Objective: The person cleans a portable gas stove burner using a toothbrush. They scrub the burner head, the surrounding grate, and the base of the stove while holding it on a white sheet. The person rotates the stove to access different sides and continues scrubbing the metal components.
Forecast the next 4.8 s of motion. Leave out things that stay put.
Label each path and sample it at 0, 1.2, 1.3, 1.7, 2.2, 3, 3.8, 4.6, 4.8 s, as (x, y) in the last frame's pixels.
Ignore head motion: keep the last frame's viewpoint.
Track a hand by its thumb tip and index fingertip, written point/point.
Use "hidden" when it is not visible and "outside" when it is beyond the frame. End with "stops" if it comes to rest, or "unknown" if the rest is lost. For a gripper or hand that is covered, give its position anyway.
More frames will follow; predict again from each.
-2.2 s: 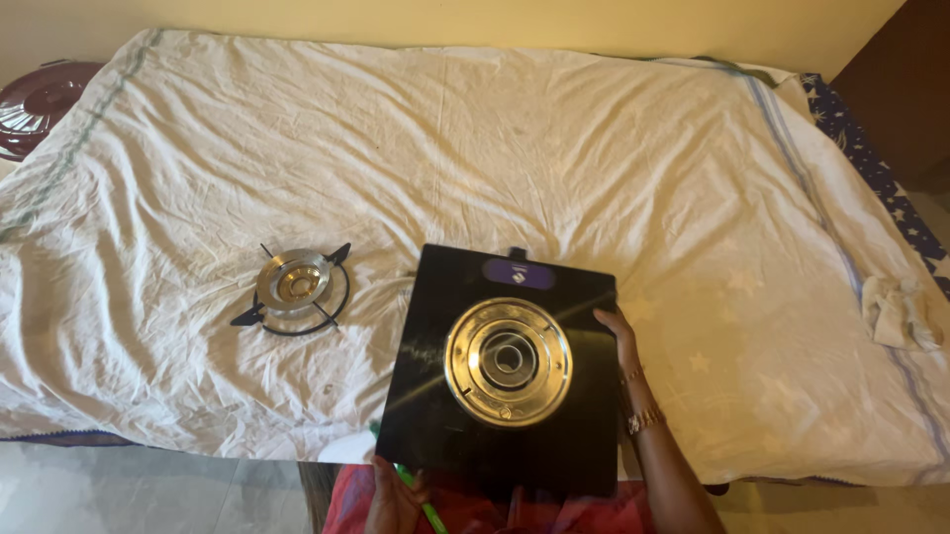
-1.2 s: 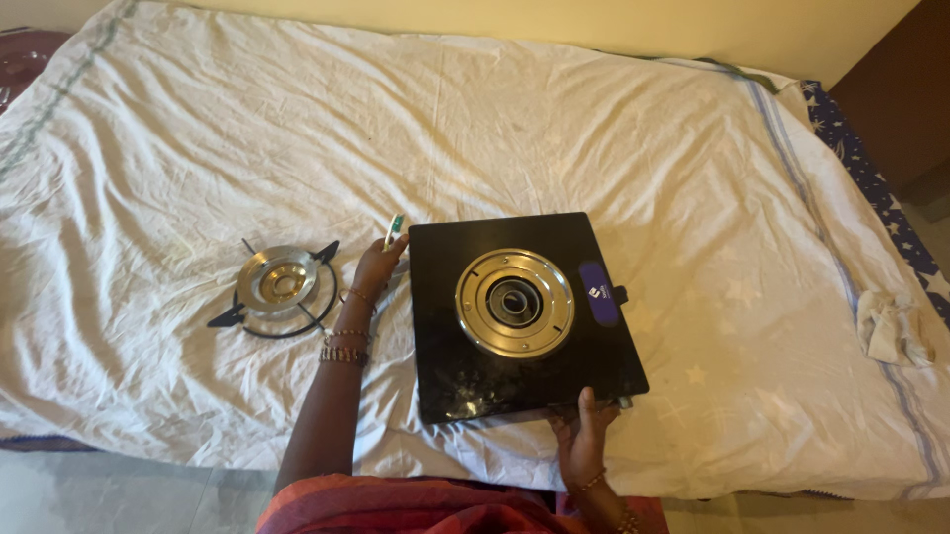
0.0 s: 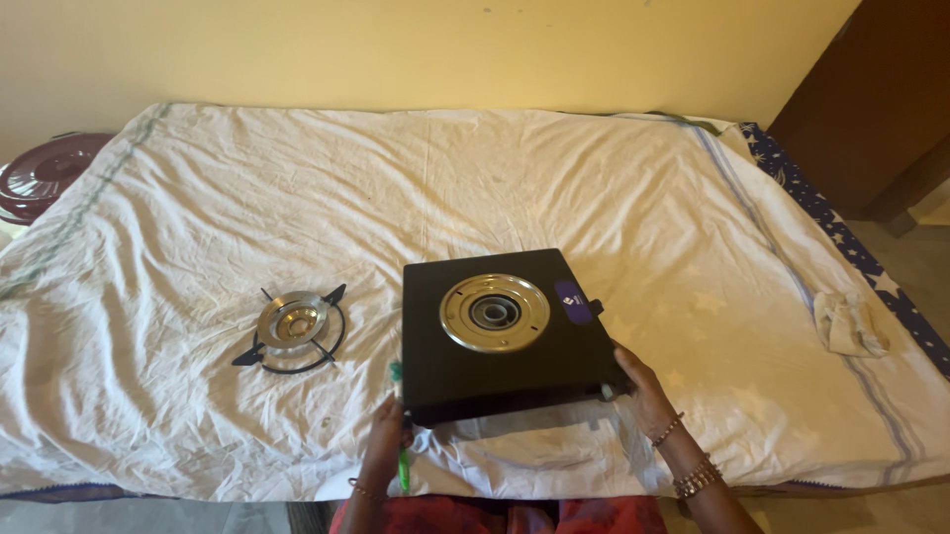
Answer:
black portable gas stove: (505, 334) (475, 279) (476, 279) (476, 280) (477, 277) stops
green and white toothbrush: (401, 427) (364, 331) (365, 330) (375, 326) (486, 315) (441, 290) (425, 293) (475, 310) (392, 313)
left hand: (401, 397)/(412, 402) (367, 300)/(365, 319) (364, 298)/(367, 310) (379, 339)/(381, 321) (485, 334)/(489, 324) (457, 282)/(458, 271) (439, 285)/(439, 273) (485, 305)/(484, 288) (399, 309)/(396, 292)
right hand: (623, 352)/(603, 343) (559, 228)/(542, 242) (550, 226)/(546, 242) (547, 224)/(546, 236) (555, 216)/(551, 231) stops

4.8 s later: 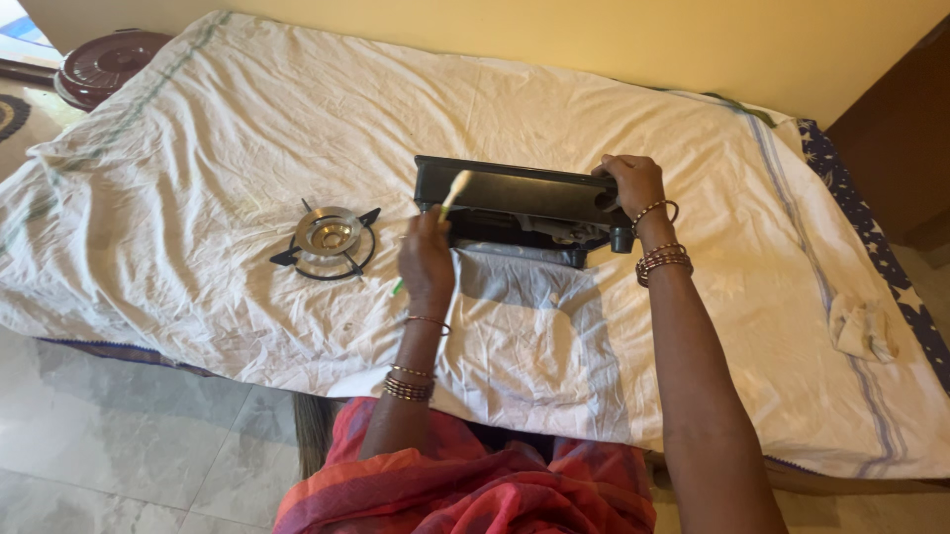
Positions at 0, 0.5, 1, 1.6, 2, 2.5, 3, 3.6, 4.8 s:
green and white toothbrush: (435, 227) (472, 235) (354, 238) (559, 234) (471, 221) (537, 228) (411, 233) (529, 239) (520, 242)
left hand: (442, 224)/(442, 208) (485, 229)/(482, 213) (365, 231)/(359, 220) (570, 232)/(575, 214) (480, 215)/(480, 195) (544, 226)/(548, 205) (420, 226)/(416, 211) (540, 234)/(542, 215) (530, 237)/(531, 220)

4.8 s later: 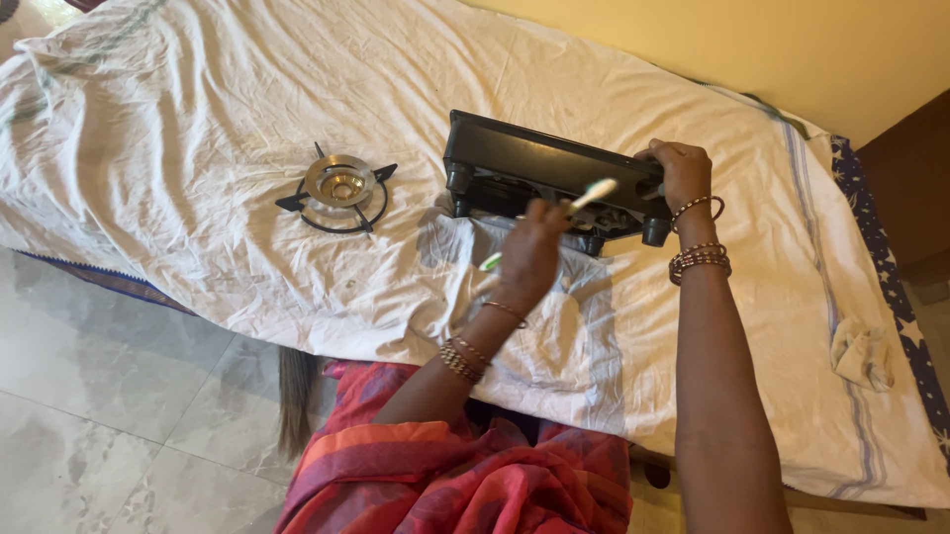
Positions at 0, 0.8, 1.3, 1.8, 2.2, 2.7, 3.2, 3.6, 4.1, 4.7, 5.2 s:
black portable gas stove: (554, 178) (555, 182) (561, 184) (578, 182) stops
green and white toothbrush: (551, 223) (449, 226) (439, 214) (443, 199) (434, 209) (438, 224) (438, 204) (436, 213) (452, 217) (426, 233) (437, 238)
left hand: (562, 220)/(566, 202) (458, 221)/(456, 208) (448, 216)/(444, 200) (445, 212)/(442, 196) (439, 211)/(434, 198) (443, 218)/(441, 208) (441, 204)/(440, 189) (444, 211)/(443, 191) (463, 215)/(459, 196) (443, 227)/(443, 213) (449, 234)/(449, 219)
right hand: (656, 143)/(640, 159) (654, 143)/(641, 161) (658, 143)/(645, 159) (678, 142)/(663, 157) (679, 140)/(665, 156) (674, 138)/(660, 154) stops

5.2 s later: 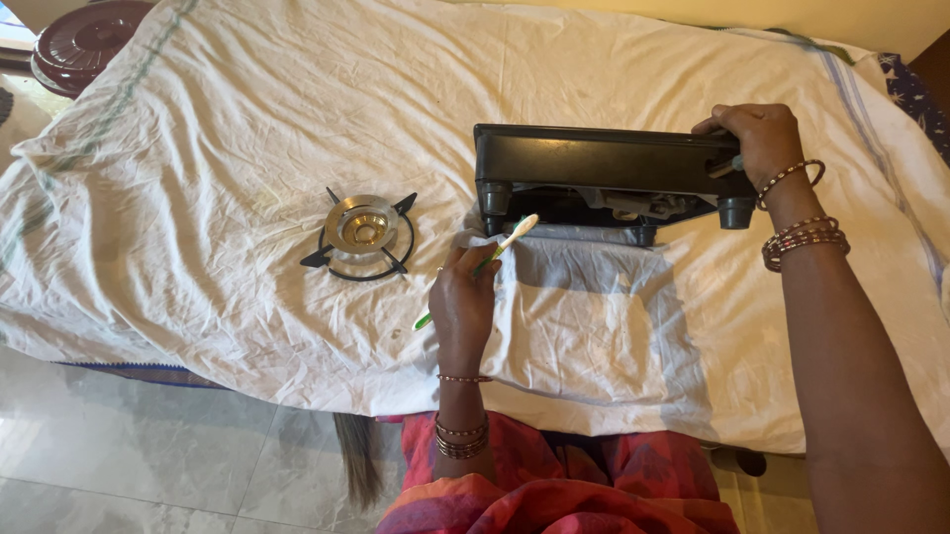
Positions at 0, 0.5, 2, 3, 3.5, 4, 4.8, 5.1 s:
black portable gas stove: (609, 178) (606, 179) (580, 180) (582, 186) (589, 201) (562, 266) (509, 278) (508, 285)
green and white toothbrush: (478, 268) (487, 262) (631, 224) (618, 236) (559, 270) (550, 356) (443, 363) (432, 354)
left hand: (490, 261)/(488, 245) (499, 251)/(496, 236) (650, 223)/(656, 201) (631, 233)/(631, 218) (573, 256)/(568, 234) (546, 342)/(551, 339) (445, 353)/(458, 334) (439, 348)/(460, 332)
right hand: (717, 110)/(702, 131) (715, 113)/(699, 132) (699, 111)/(684, 131) (693, 118)/(678, 139) (708, 143)/(692, 159) (677, 309)/(663, 300) (642, 223)/(613, 232) (639, 240)/(621, 243)

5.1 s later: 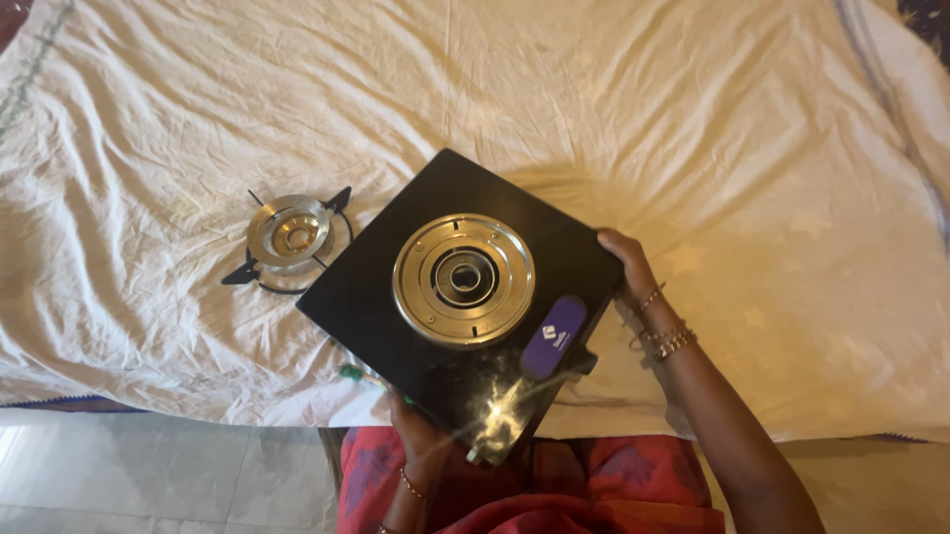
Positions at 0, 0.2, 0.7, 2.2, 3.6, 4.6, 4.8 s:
black portable gas stove: (462, 300) (472, 311) (556, 347) (508, 221) (518, 212) (519, 221) (518, 223)
green and white toothbrush: (384, 386) (367, 385) (388, 343) (518, 381) (491, 312) (499, 292) (470, 245)
left hand: (392, 379)/(415, 355) (383, 377)/(409, 350) (406, 343)/(429, 321) (509, 378)/(521, 350) (496, 299)/(519, 274) (530, 286)/(562, 267) (512, 250)/(521, 246)
right hand: (605, 236)/(587, 237) (626, 266)/(608, 261) (730, 375)/(707, 343) (651, 148)/(656, 165) (645, 127)/(656, 167) (649, 132)/(658, 167) (649, 136)/(656, 173)

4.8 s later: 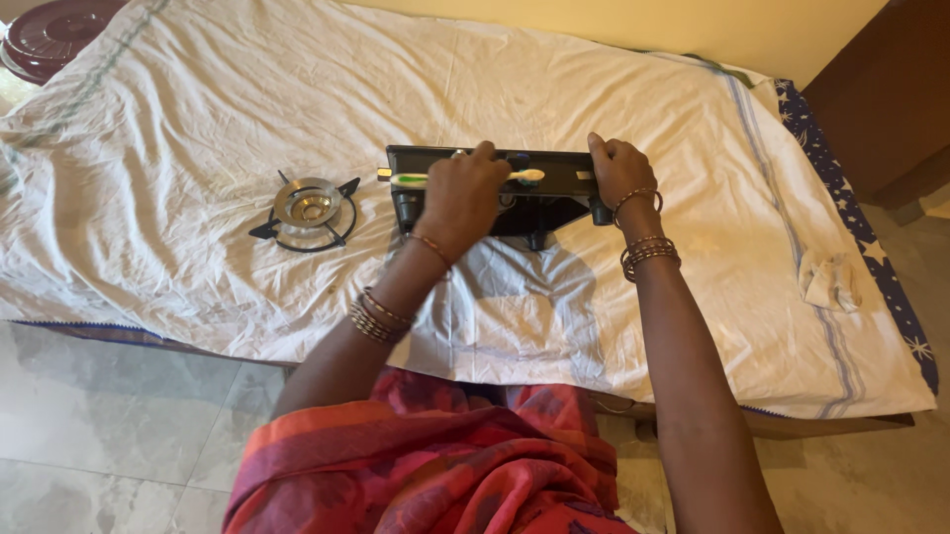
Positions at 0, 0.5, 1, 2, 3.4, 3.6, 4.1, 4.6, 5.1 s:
green and white toothbrush: (468, 177) (417, 182) (388, 167) (347, 196) (369, 194) (387, 192) (393, 203) (367, 221) (372, 256)
left hand: (496, 183)/(501, 182) (444, 178)/(448, 185) (423, 166)/(426, 168) (375, 185)/(384, 183) (407, 192)/(409, 201) (425, 191)/(428, 193) (419, 189)/(424, 194) (396, 209)/(404, 210) (398, 260)/(407, 248)

